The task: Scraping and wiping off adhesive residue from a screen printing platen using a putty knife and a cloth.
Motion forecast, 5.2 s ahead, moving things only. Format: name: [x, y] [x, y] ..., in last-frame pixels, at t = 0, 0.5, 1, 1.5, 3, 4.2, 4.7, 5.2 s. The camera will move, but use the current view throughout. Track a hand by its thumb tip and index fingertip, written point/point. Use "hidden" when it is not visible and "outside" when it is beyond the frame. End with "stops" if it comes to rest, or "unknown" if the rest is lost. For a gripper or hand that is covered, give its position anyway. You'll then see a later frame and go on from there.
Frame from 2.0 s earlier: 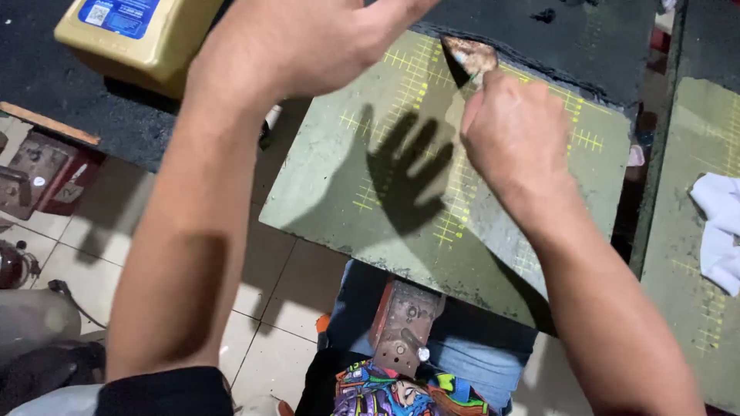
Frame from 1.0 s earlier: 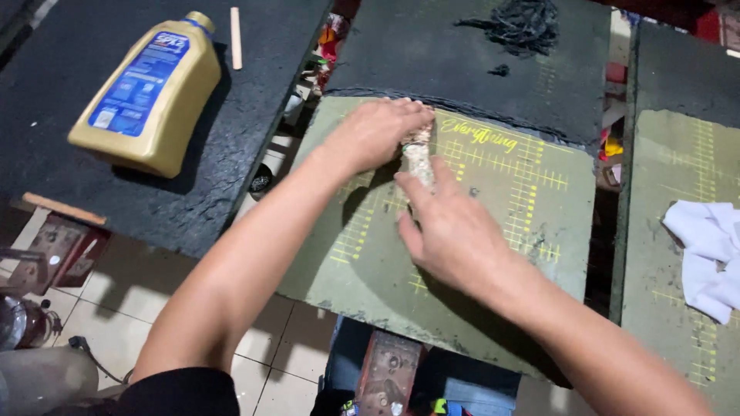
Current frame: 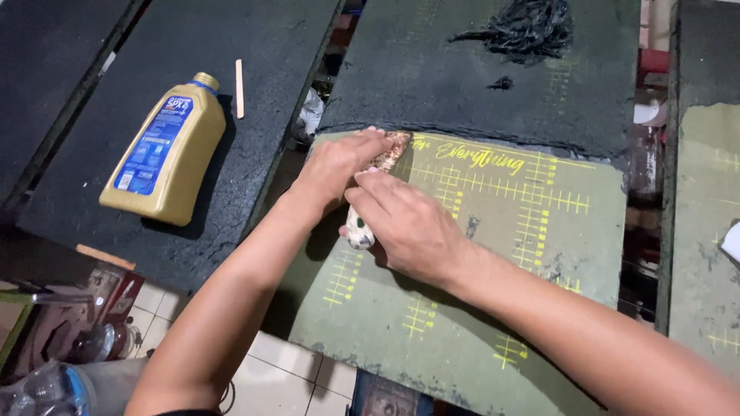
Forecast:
rusty putty knife with whitish handle: [370, 185] [388, 183] [386, 183] [390, 188] [361, 177] [344, 173] [353, 181] [356, 168]
left hand: [380, 166]/[391, 145] [382, 153]/[394, 143] [390, 158]/[404, 149] [395, 148]/[407, 140] [348, 162]/[353, 147] [339, 157]/[348, 138] [358, 162]/[361, 149] [357, 154]/[360, 139]
right hand: [365, 208]/[342, 191] [393, 217]/[367, 204] [374, 215]/[355, 195] [372, 222]/[357, 207] [336, 211]/[335, 199] [315, 211]/[315, 203] [324, 225]/[321, 210] [326, 198]/[327, 192]

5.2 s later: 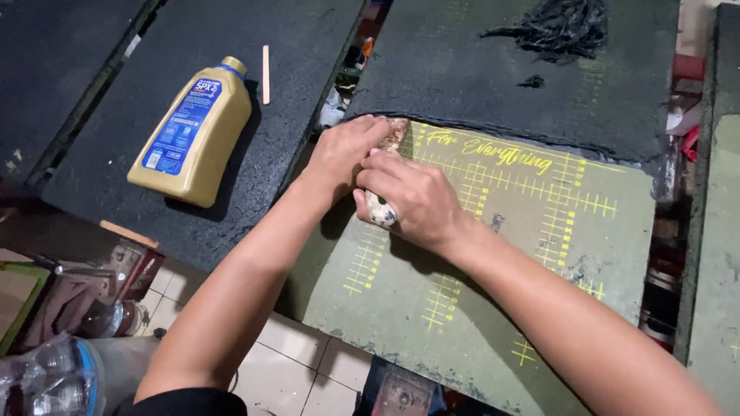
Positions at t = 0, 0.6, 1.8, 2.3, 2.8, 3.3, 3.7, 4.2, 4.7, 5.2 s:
rusty putty knife with whitish handle: [383, 164] [350, 180] [336, 162] [344, 179] [354, 164] [354, 165] [360, 170] [359, 158] [363, 159] [348, 184]
left hand: [382, 151]/[387, 136] [352, 149]/[366, 137] [338, 143]/[349, 126] [362, 151]/[371, 146] [360, 146]/[367, 138] [356, 139]/[365, 125] [375, 147]/[380, 128] [368, 142]/[368, 136] [366, 133]/[378, 120] [350, 164]/[357, 149]
right hand: [355, 192]/[356, 186] [318, 225]/[322, 213] [306, 198]/[313, 189] [317, 206]/[317, 210] [335, 177]/[324, 184] [328, 187]/[329, 195] [330, 209]/[333, 202] [339, 178]/[334, 181] [335, 194]/[335, 196] [323, 229]/[322, 218]

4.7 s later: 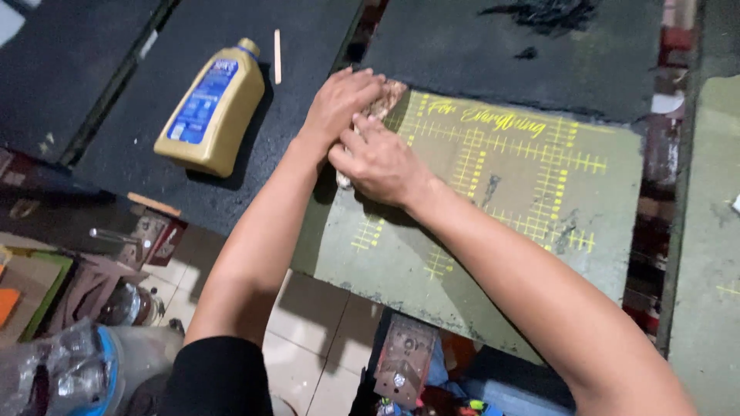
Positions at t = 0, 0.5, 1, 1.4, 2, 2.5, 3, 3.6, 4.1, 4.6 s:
rusty putty knife with whitish handle: [370, 121] [357, 147] [361, 125] [360, 129] [364, 126] [354, 122] [347, 141] [351, 122] [424, 3] [449, 172]
left hand: [372, 101]/[383, 89] [358, 131]/[364, 117] [350, 121]/[356, 109] [353, 112]/[354, 107] [360, 116]/[360, 111] [358, 115]/[358, 107] [356, 125]/[360, 114] [364, 119]/[361, 102] [303, 77]/[307, 64] [347, 93]/[343, 109]
right hand: [345, 148]/[345, 152] [334, 185]/[332, 176] [334, 162]/[341, 155] [332, 173]/[339, 159] [336, 151]/[339, 148] [328, 151]/[332, 148] [317, 174]/[320, 169] [325, 141]/[324, 146] [407, 19]/[407, 5] [456, 206]/[464, 171]

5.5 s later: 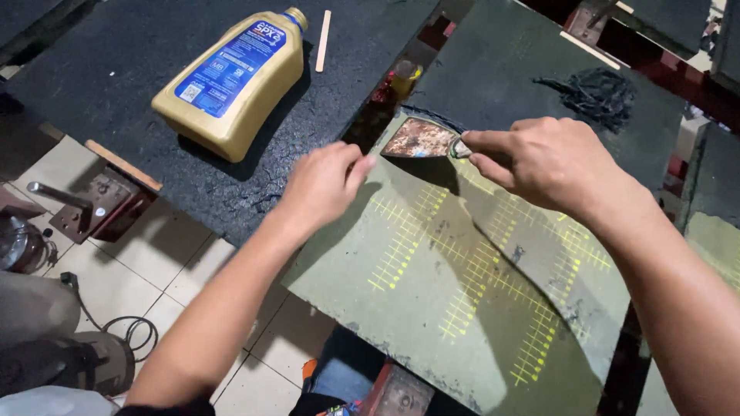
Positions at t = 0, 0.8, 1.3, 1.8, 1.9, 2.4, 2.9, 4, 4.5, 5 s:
rusty putty knife with whitish handle: [453, 146] [448, 137] [447, 132] [448, 129] [449, 129] [448, 129] [557, 36] [449, 164] [439, 151] [452, 156]
left hand: [377, 161]/[358, 176] [400, 203]/[391, 147] [398, 201]/[388, 144] [397, 201]/[389, 145] [398, 201]/[390, 144] [398, 203]/[390, 145] [384, 191]/[369, 133] [402, 138]/[406, 131] [386, 156]/[396, 154] [397, 165]/[410, 154]
right hand: [471, 162]/[465, 139] [471, 144]/[464, 131] [469, 137]/[461, 126] [468, 136]/[460, 123] [469, 136]/[460, 122] [468, 133]/[458, 120] [588, 54]/[576, 52] [468, 178]/[458, 162] [463, 156]/[455, 154] [472, 170]/[467, 152]

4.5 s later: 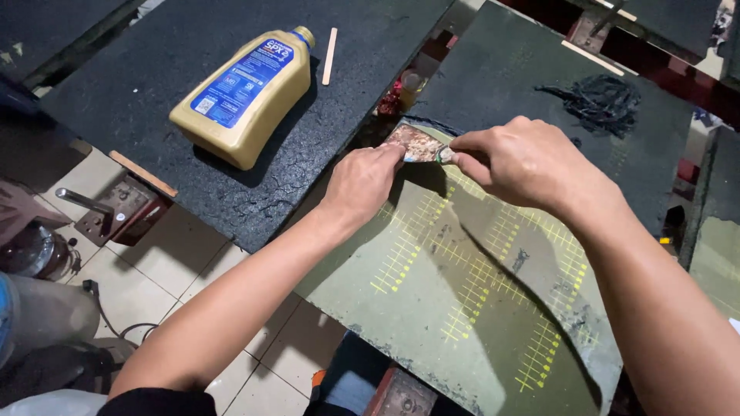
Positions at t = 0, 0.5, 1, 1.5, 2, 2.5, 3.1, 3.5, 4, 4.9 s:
rusty putty knife with whitish handle: [442, 154] [454, 158] [440, 153] [448, 133] [491, 216] [475, 230] [473, 216] [461, 207] [433, 165] [430, 160]
left hand: [391, 160]/[400, 158] [402, 168]/[413, 157] [394, 158]/[404, 150] [386, 156]/[399, 121] [382, 119]/[384, 121] [401, 117]/[400, 131] [395, 112]/[390, 132] [378, 121]/[374, 138] [400, 149]/[405, 143] [404, 136]/[402, 138]
right hand: [463, 157]/[456, 156] [472, 170]/[468, 154] [461, 156]/[457, 159] [467, 147]/[458, 129] [523, 253]/[516, 220] [494, 262]/[494, 234] [493, 246]/[493, 214] [480, 237]/[480, 214] [432, 192]/[439, 183] [423, 186]/[437, 180]

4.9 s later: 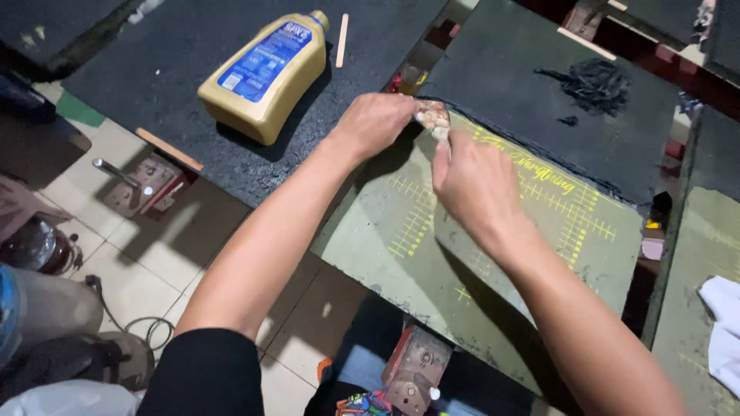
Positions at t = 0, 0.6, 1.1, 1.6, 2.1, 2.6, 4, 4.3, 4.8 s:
rusty putty knife with whitish handle: [441, 133] [421, 126] [410, 144] [415, 155] [424, 127] [414, 141] [415, 133] [429, 123] [430, 121]
left hand: [413, 113]/[411, 116] [391, 109]/[393, 113] [394, 107]/[410, 102] [404, 148]/[418, 135] [408, 117]/[430, 96] [399, 137]/[413, 120] [400, 137]/[414, 108] [421, 133]/[428, 114] [464, 145]/[468, 119]
right hand: [438, 151]/[449, 148] [421, 142]/[431, 143] [395, 190]/[402, 145] [379, 193]/[388, 187] [377, 168]/[394, 165] [375, 166]/[392, 167] [373, 163]/[391, 164] [385, 143]/[397, 149] [369, 143]/[386, 144]

